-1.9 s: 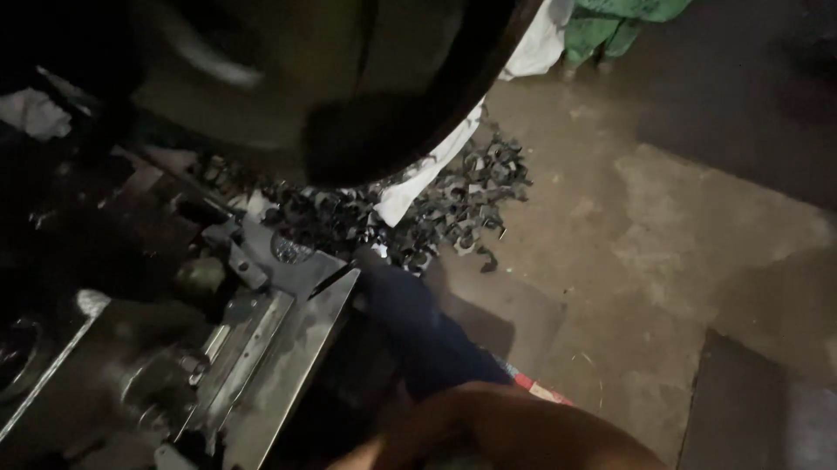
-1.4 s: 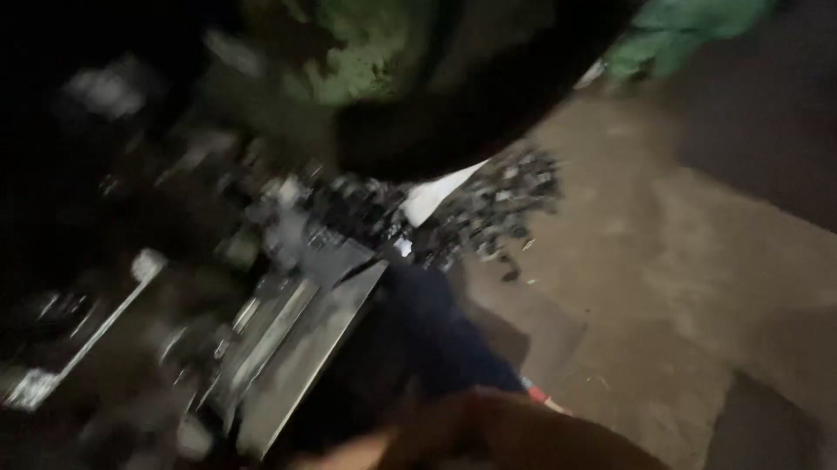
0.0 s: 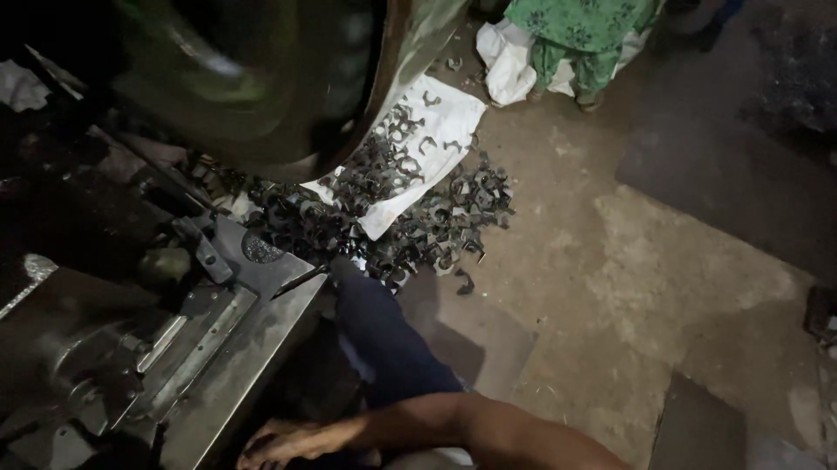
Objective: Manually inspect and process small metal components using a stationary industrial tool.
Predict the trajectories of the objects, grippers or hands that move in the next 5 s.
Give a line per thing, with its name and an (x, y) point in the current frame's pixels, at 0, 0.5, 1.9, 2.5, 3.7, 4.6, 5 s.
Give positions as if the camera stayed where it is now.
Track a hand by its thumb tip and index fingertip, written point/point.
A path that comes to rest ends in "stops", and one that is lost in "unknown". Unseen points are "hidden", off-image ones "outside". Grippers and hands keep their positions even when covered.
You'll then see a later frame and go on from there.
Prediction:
grey notched metal plate: hidden hidden (212, 385) (216, 381) (219, 325) hidden hidden
grey notched metal plate: hidden hidden outside outside (102, 462) (222, 381) (198, 374)
right hand: (247, 461)/(240, 468) (264, 399)/(263, 409) (244, 351)/(239, 394) (252, 377)/(242, 382) (241, 338)/(223, 320) (238, 370)/(247, 381) (227, 356)/(232, 372)

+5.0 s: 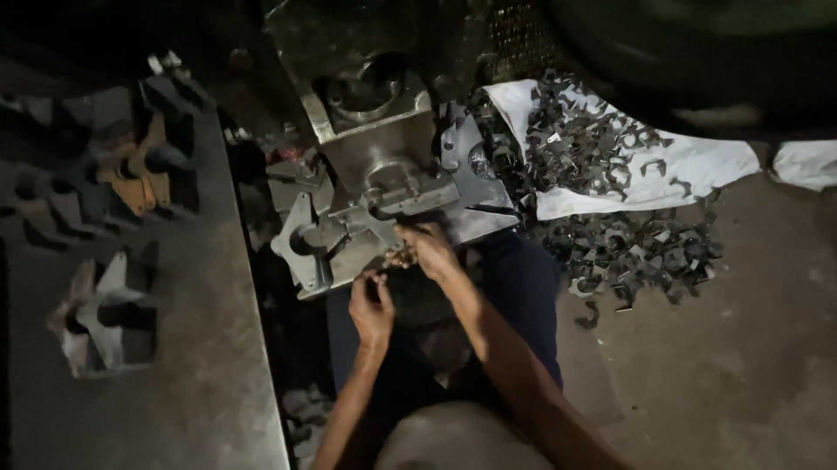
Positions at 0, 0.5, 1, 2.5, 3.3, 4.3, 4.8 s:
grey notched metal plate: (377, 226) (382, 234) (402, 209) hidden hidden hidden hidden
grey notched metal plate: (289, 243) (289, 243) (309, 224) (373, 230) (384, 224) (429, 207) hidden
left hand: (381, 281)/(374, 277) (368, 226)/(369, 228) (328, 250)/(328, 236) (359, 221)/(364, 240) (369, 224)/(367, 212) (290, 260)/(289, 274) (291, 254)/(284, 262)
right hand: (401, 228)/(395, 241) (428, 221)/(410, 221) (417, 228)/(406, 218) (392, 240)/(390, 252) (430, 213)/(410, 208) (414, 223)/(418, 196) (458, 196)/(453, 191)

